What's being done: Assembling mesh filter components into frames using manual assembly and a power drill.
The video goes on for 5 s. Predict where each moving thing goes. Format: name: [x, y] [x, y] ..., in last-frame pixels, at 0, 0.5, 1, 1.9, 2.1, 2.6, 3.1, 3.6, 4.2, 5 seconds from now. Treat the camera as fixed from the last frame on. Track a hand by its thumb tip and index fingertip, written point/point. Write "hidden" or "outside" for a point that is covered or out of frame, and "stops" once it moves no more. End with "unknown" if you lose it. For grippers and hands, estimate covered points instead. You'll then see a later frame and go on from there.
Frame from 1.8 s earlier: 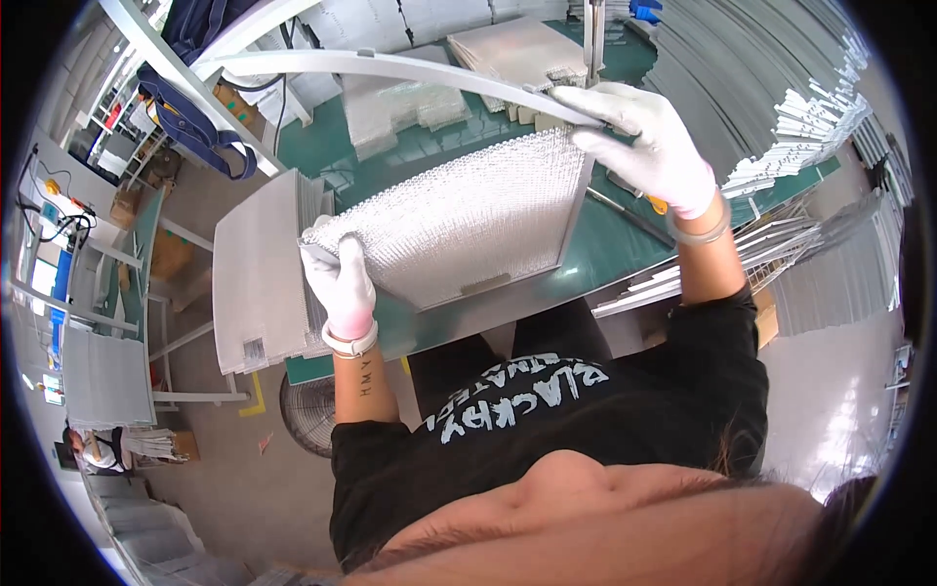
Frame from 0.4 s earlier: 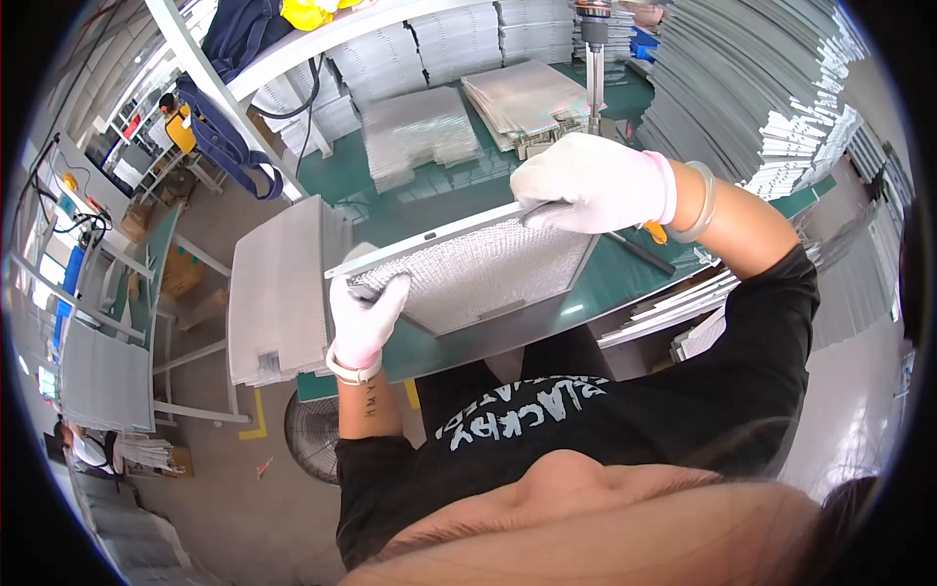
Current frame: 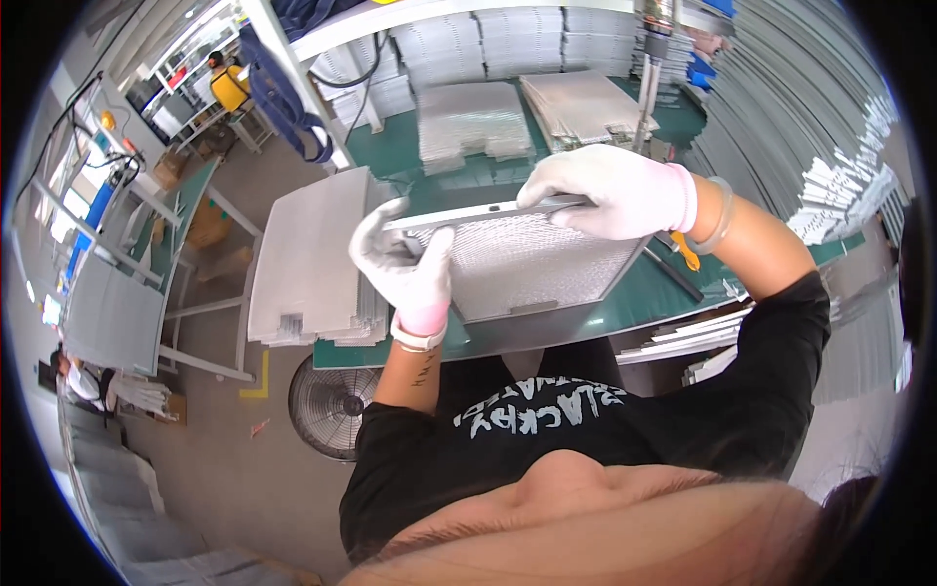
framed metal mesh filter: [530, 264] [518, 248] [519, 253] [484, 210] [488, 212] [492, 209] [520, 205] [526, 193] [522, 186] [516, 206]
mallet with black handle: [669, 271] [669, 271] [669, 271] [689, 229] [778, 157] [692, 198] [666, 254] stops
orange power drill with screw feeder: [657, 29] [657, 29] [657, 29] [657, 29] [657, 29] [657, 29] [657, 29] [722, 52] [684, 69] [637, 37]
left hand: [453, 231]/[384, 212] [426, 209]/[401, 188] [428, 215]/[404, 192] [613, 214]/[632, 176] [623, 216]/[618, 152] [619, 206]/[609, 146] [638, 219]/[623, 216] [639, 200]/[629, 199] [645, 205]/[640, 201] [647, 216]/[643, 207]
right hand: [567, 217]/[519, 199] [565, 197]/[503, 175] [562, 205]/[503, 185] [712, 276]/[709, 242] [781, 236]/[784, 183] [712, 267]/[703, 222] [685, 118]/[717, 78] outside [657, 30]/[642, 22] [639, 56]/[609, 48]

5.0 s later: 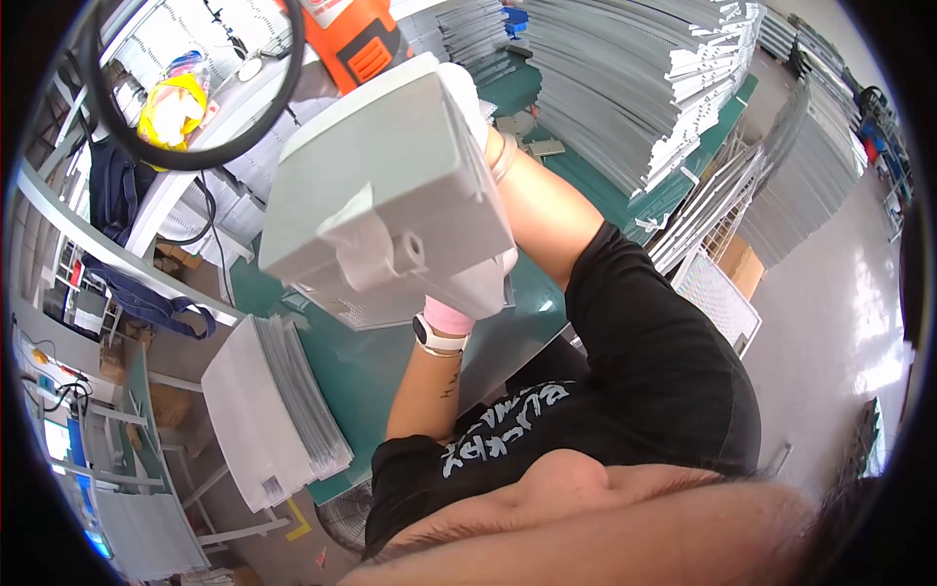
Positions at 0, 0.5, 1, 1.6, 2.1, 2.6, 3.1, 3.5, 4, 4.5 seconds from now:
framed metal mesh filter: [373, 311] [399, 330] [477, 383] [483, 403] [490, 409] [489, 408] [501, 407] [508, 409] [477, 404] [453, 367]
orange power drill with screw feeder: [373, 73] [441, 66] [405, 99] [445, 209] [395, 293] [418, 279] [446, 278] [452, 285] [423, 165] [410, 185]
left hand: [510, 236]/[500, 231] [502, 357]/[479, 358] [428, 381]/[412, 357] [464, 382]/[444, 389] [470, 396]/[449, 392] [469, 394]/[450, 391] [480, 398]/[463, 395] [488, 400]/[479, 383] [454, 380]/[437, 374] [413, 366]/[397, 352]
right hand: [394, 88]/[360, 101] [398, 1]/[379, 5] [378, 106]/[351, 81] [399, 123]/[396, 112] [356, 261]/[348, 255] [394, 252]/[388, 249] [429, 309]/[390, 244] [448, 335]/[394, 273] [388, 66]/[379, 4] [579, 237]/[569, 209]

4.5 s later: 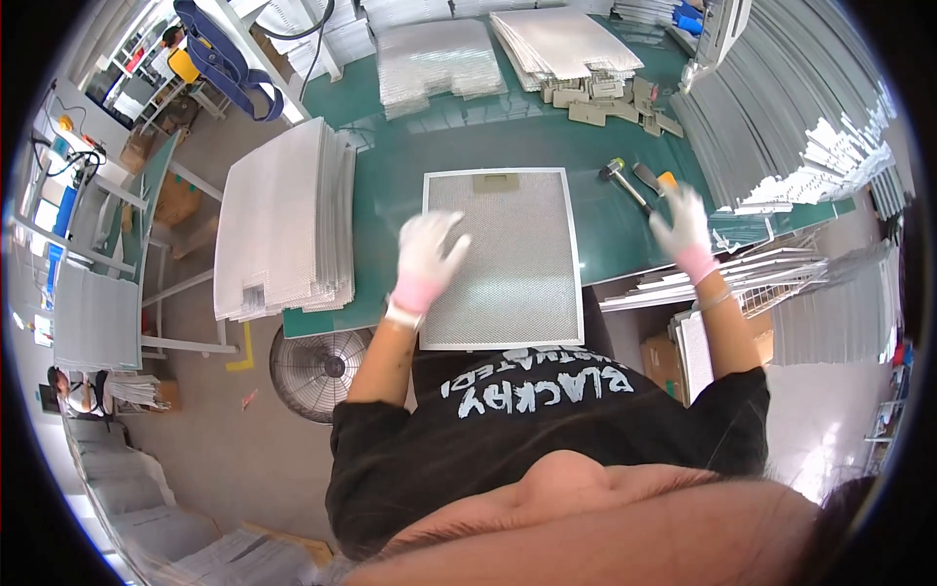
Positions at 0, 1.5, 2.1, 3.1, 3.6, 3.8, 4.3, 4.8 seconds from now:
framed metal mesh filter: [502, 258] [484, 226] [660, 210] [513, 162] [504, 178] [562, 243] [693, 276] [711, 370]
mallet with black handle: [634, 195] [613, 185] [636, 205] [774, 171] [648, 203] [623, 213] stops
left hand: [464, 238]/[455, 216] [431, 303]/[413, 287] [611, 217]/[621, 165] [596, 175]/[575, 116] [586, 189]/[573, 134] [527, 232]/[510, 215] [506, 205]/[490, 140] [287, 256]/[252, 255]
right hand: [667, 208]/[672, 179] [624, 219]/[625, 190] [628, 248]/[636, 223] [745, 259]/[760, 199] [677, 253]/[669, 207] [634, 257]/[636, 218] [739, 345]/[731, 343] [726, 424]/[715, 430]

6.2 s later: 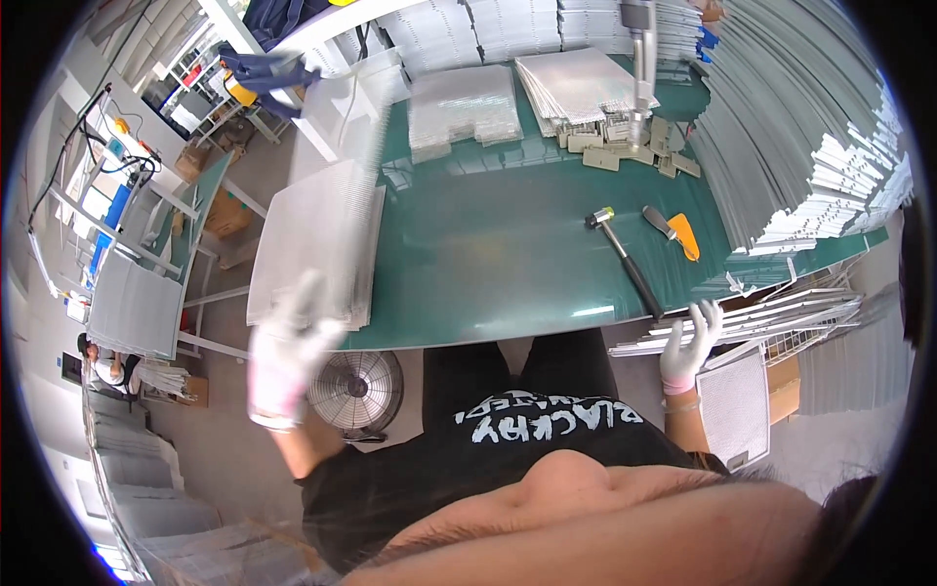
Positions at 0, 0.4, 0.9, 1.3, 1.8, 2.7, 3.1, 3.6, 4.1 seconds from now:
notched metal mesh sheet: [334, 198] [389, 213] [341, 227] [362, 222] [363, 213] [420, 197] [469, 218] [509, 241] [485, 256]
navy backpack with straps: [268, 76] [268, 76] [268, 76] [268, 76] [266, 91] [216, 75] [238, 87] [254, 109] [254, 109]
left hand: [338, 321]/[314, 278] [458, 279]/[420, 254] [280, 261]/[254, 245] [316, 157]/[278, 146] [316, 120]/[303, 105] [186, 71]/[186, 59] [215, 59]/[213, 58] [416, 129]/[405, 122] [389, 99]/[389, 95]
right hand: [679, 322]/[691, 302] [489, 234]/[493, 208] [395, 242]/[410, 212] [408, 236]/[431, 214] [403, 230]/[418, 188] [482, 239]/[498, 196] [530, 256]/[547, 213] [565, 275]/[579, 232] [540, 280]/[547, 237]

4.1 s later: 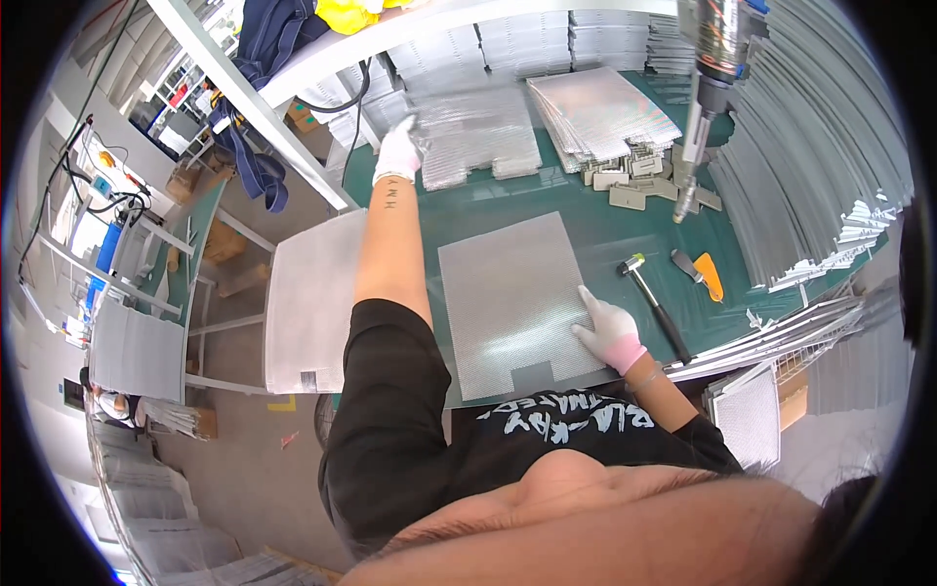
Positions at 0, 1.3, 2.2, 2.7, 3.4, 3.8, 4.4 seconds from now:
notched metal mesh sheet: [471, 129] [512, 308] [521, 290] [521, 290] [521, 290] [521, 290] hidden
notched metal mesh sheet: [603, 108] [603, 108] [601, 108] [598, 107] [504, 150] [499, 260] [519, 289]
left hand: [402, 132]/[400, 127] [472, 369]/[453, 348] [473, 350]/[458, 319] [488, 353]/[473, 321] [504, 345]/[510, 311] [459, 343]/[432, 314] [490, 342]/[465, 307]
right hand: [572, 328]/[578, 285] [579, 325]/[589, 280] [595, 147]/[622, 129] [604, 131]/[633, 110] [588, 241]/[632, 184] [590, 319]/[615, 254] [581, 322]/[597, 277]

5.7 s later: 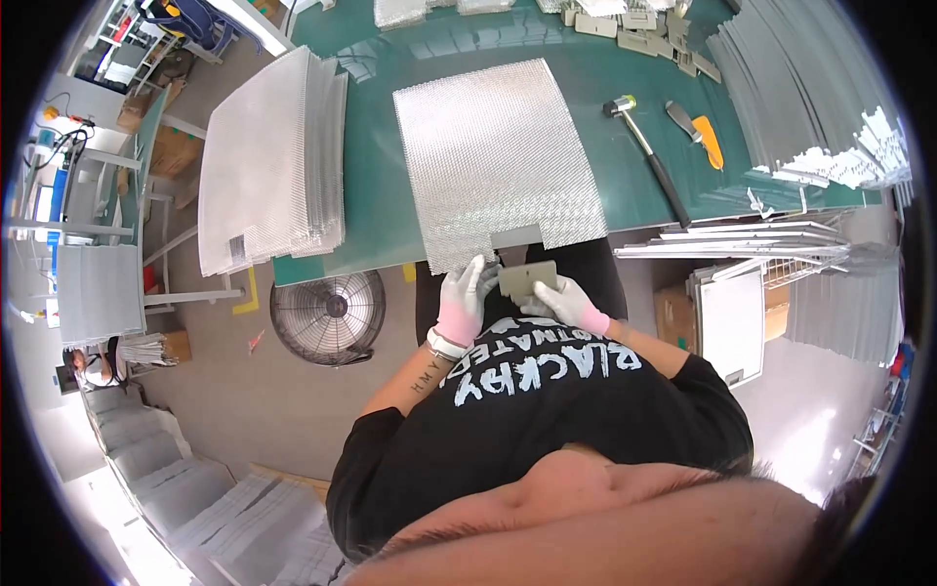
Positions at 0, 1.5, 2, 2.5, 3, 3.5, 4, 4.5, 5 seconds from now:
notched metal mesh sheet: [495, 161] [497, 167] [519, 188] [519, 195] [513, 186] [493, 123] [493, 123] [493, 123] [488, 142]
small gray-green latch plate: [527, 280] [526, 259] [587, 273] [580, 273] [565, 254] [506, 180] [506, 180] [506, 180] [475, 215]
long aluminum frame strip: hidden hidden hidden hidden hidden [743, 250] [622, 250] [564, 363] [537, 337]
left hand: [480, 261]/[491, 269] [512, 309]/[521, 294] [575, 242]/[581, 196] [570, 246]/[578, 202] [552, 228]/[565, 193] [557, 310]/[568, 302] [387, 246]/[411, 225] [413, 265]/[435, 283] [529, 251]/[552, 249]
right hand: [533, 282]/[520, 280] [534, 262]/[525, 262] [594, 261]/[576, 262] [588, 247]/[576, 247] [554, 237]/[540, 243] [641, 253]/[633, 241] [657, 261]/[648, 243] [799, 156]/[767, 151] [571, 206]/[560, 196]

